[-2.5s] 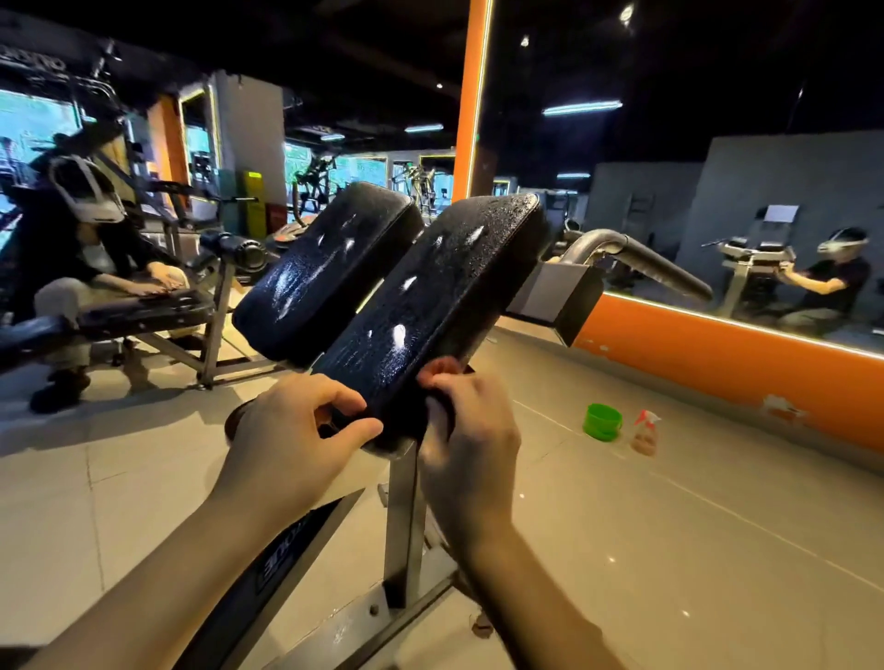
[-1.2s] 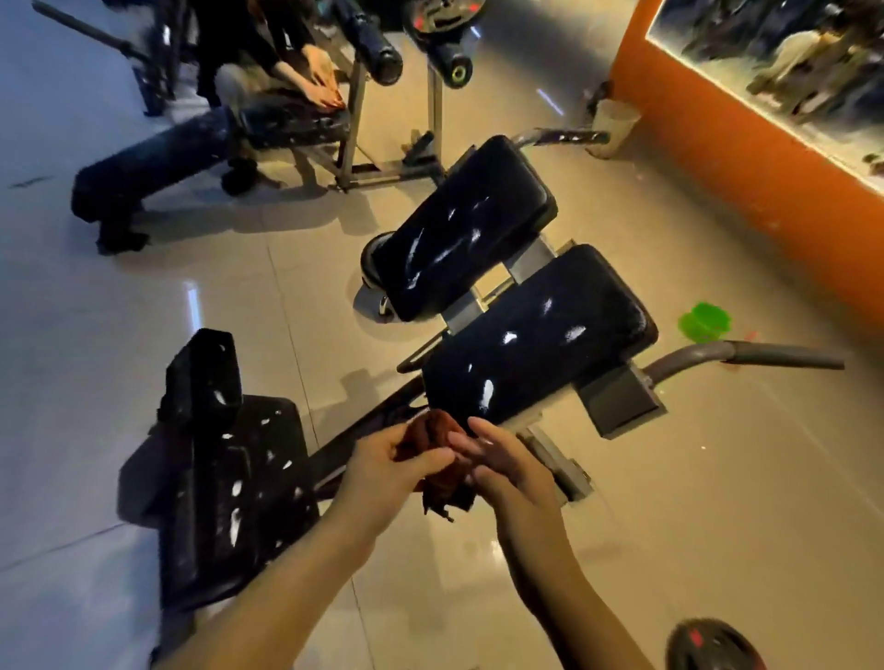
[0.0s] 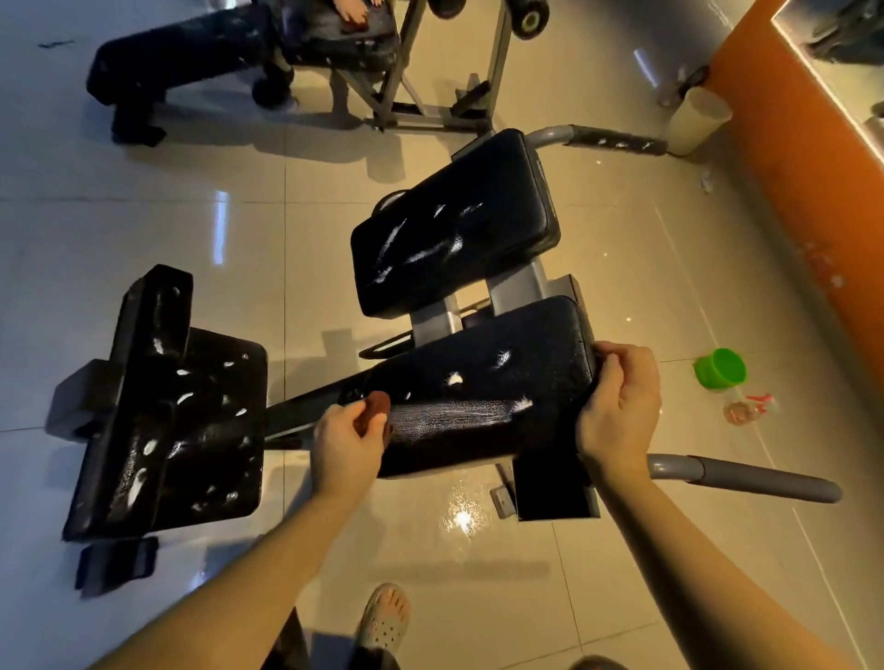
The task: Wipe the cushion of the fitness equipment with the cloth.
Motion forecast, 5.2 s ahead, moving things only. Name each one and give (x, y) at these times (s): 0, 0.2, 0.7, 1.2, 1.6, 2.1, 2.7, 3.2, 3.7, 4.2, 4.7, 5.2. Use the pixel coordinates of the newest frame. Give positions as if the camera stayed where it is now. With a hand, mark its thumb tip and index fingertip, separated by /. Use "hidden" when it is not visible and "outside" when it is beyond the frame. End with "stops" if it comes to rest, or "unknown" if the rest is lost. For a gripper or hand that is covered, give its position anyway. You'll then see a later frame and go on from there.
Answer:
small reddish-brown cloth: (374, 410) (490, 367) (502, 370) (491, 344) (438, 372) (463, 347) (601, 353) (554, 398) (527, 334) (487, 325) (515, 332) (492, 369)
left hand: (380, 414)/(367, 402) (491, 368)/(482, 351) (499, 361)/(492, 356) (493, 344)/(485, 338) (441, 375)/(434, 363) (465, 350)/(457, 338) (585, 358)/(589, 319) (539, 410)/(538, 374) (528, 338)/(514, 312) (485, 331)/(476, 317) (511, 341)/(503, 319) (493, 378)/(482, 349)

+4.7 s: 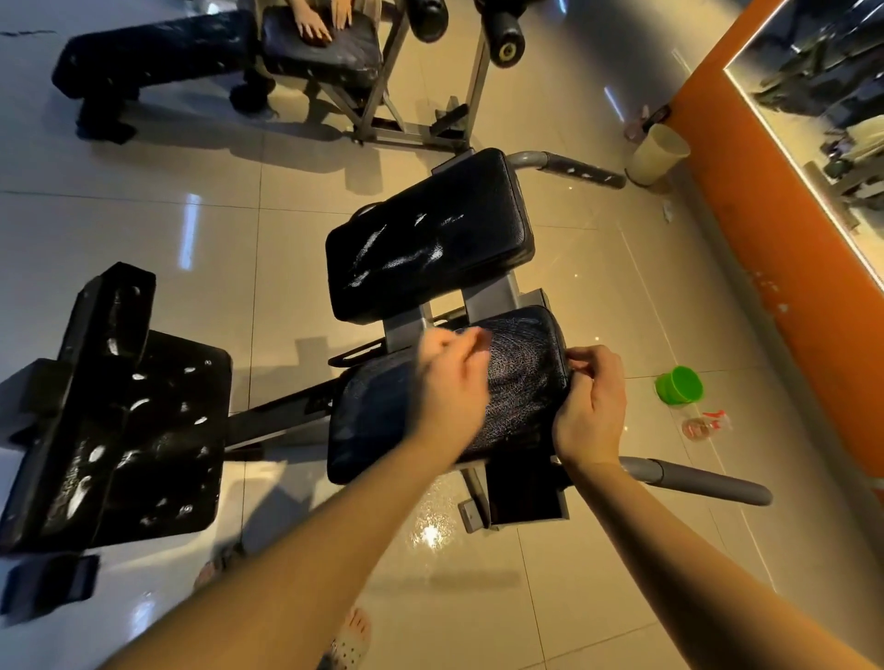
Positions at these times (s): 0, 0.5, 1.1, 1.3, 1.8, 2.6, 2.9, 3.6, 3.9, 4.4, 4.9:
small reddish-brown cloth: (482, 340) (458, 376) (540, 422) (358, 423) (401, 410) (518, 390) (413, 389) (501, 373) (422, 405) (418, 423) (395, 428)
left hand: (477, 349)/(470, 327) (459, 384)/(450, 356) (516, 432)/(535, 394) (362, 438)/(358, 407) (398, 424)/(400, 393) (510, 401)/(514, 373) (414, 398)/(409, 374) (495, 384)/(500, 352) (417, 418)/(426, 384) (410, 435)/(419, 404) (391, 441)/(395, 412)
right hand: (580, 372)/(565, 359) (577, 371)/(562, 360) (579, 372)/(564, 362) (579, 372)/(565, 360) (579, 364)/(565, 353) (563, 453)/(598, 375) (539, 448)/(581, 361) (522, 445)/(572, 348) (520, 455)/(570, 348) stops

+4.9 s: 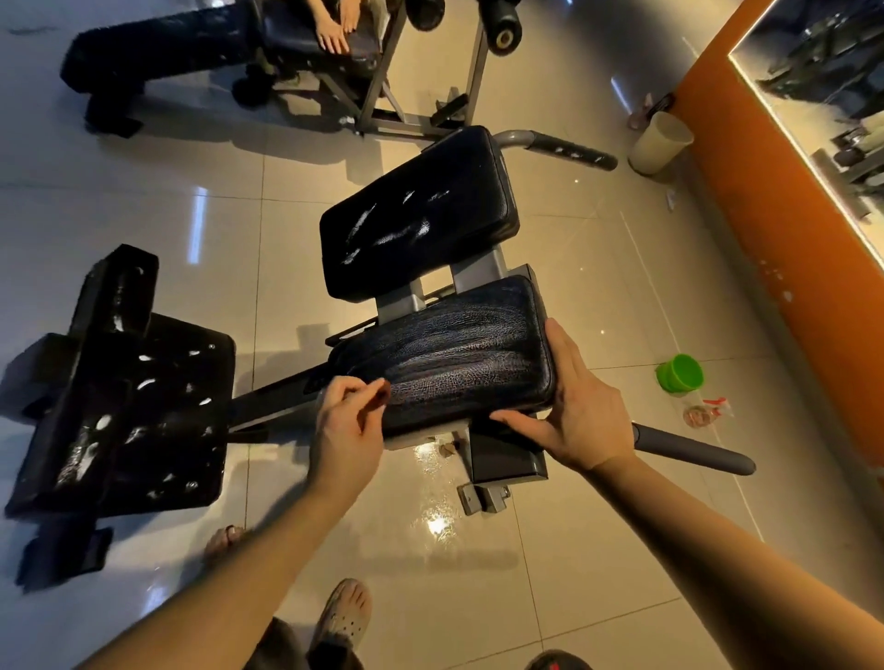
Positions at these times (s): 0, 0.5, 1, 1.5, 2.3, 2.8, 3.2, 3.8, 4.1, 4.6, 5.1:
small reddish-brown cloth: (380, 395) (356, 397) (340, 376) (386, 339) (484, 297) (457, 328) (444, 373) (428, 359) (392, 403) (387, 413) (372, 389)
left hand: (376, 407)/(379, 380) (352, 410)/(352, 384) (345, 384)/(336, 367) (383, 348)/(379, 332) (474, 306)/(482, 282) (439, 344)/(456, 314) (423, 383)/(443, 355) (422, 370)/(424, 342) (372, 420)/(384, 384) (364, 434)/(378, 396) (356, 403)/(364, 369)

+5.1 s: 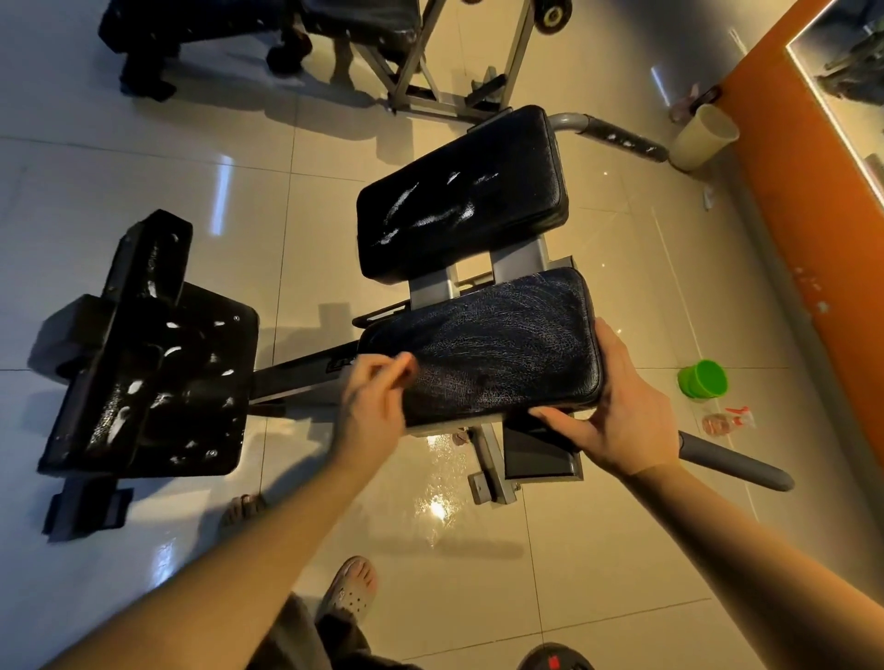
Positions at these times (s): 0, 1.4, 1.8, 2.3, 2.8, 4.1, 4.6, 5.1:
small reddish-brown cloth: (407, 372) (522, 372) (558, 349) (535, 380) (580, 358) (519, 277) (556, 283) (576, 321)
left hand: (391, 385)/(401, 351) (497, 380)/(525, 351) (530, 356)/(555, 323) (511, 392)/(536, 359) (552, 362)/(582, 332) (533, 276)/(522, 278) (576, 281)/(568, 262) (578, 324)/(588, 305)

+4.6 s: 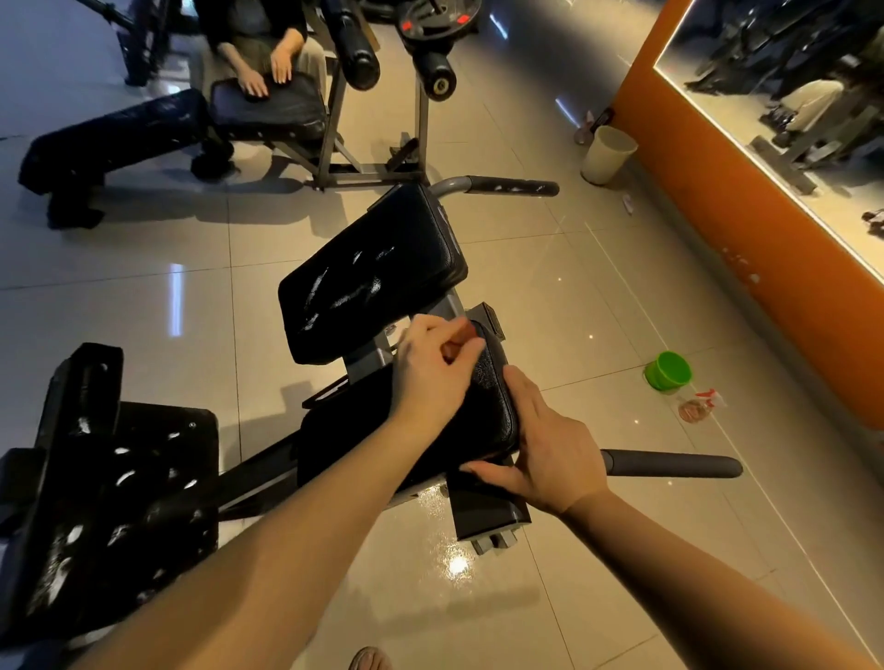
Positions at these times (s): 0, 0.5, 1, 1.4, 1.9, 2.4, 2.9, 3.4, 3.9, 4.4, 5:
small reddish-brown cloth: (460, 340) (482, 374) (490, 429) (465, 413) (451, 417) (486, 401) (466, 381) (464, 385) (430, 383) (412, 418) (339, 465)
left hand: (475, 336)/(467, 318) (484, 376)/(490, 356) (486, 435)/(499, 414) (461, 417)/(471, 402) (449, 419)/(454, 402) (477, 403)/(485, 385) (466, 386)/(475, 378) (459, 392)/(465, 385) (434, 389)/(435, 386) (418, 421)/(418, 418) (345, 467)/(347, 458)

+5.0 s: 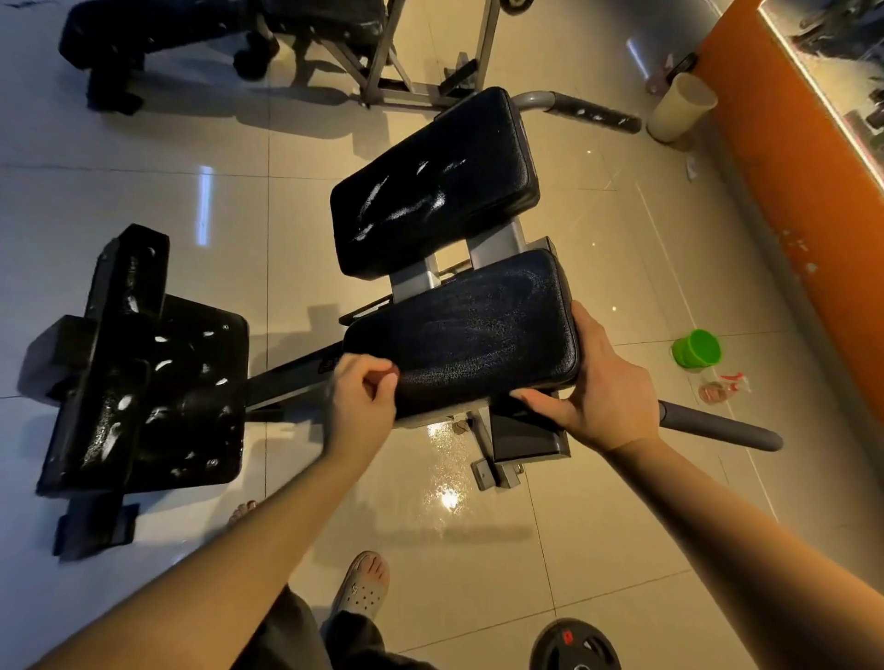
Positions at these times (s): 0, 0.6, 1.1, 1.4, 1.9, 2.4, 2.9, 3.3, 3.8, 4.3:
small reddish-brown cloth: (385, 376) (450, 382) (400, 389) (332, 385) (343, 359) (348, 342) (378, 314) (399, 307) (438, 290) (489, 279)
left hand: (390, 379)/(394, 370) (452, 382)/(458, 376) (401, 392)/(403, 378) (338, 384)/(339, 372) (350, 358)/(349, 348) (355, 342)/(358, 331) (384, 313)/(389, 308) (405, 307)/(413, 303) (442, 288)/(452, 282) (494, 279)/(503, 276)

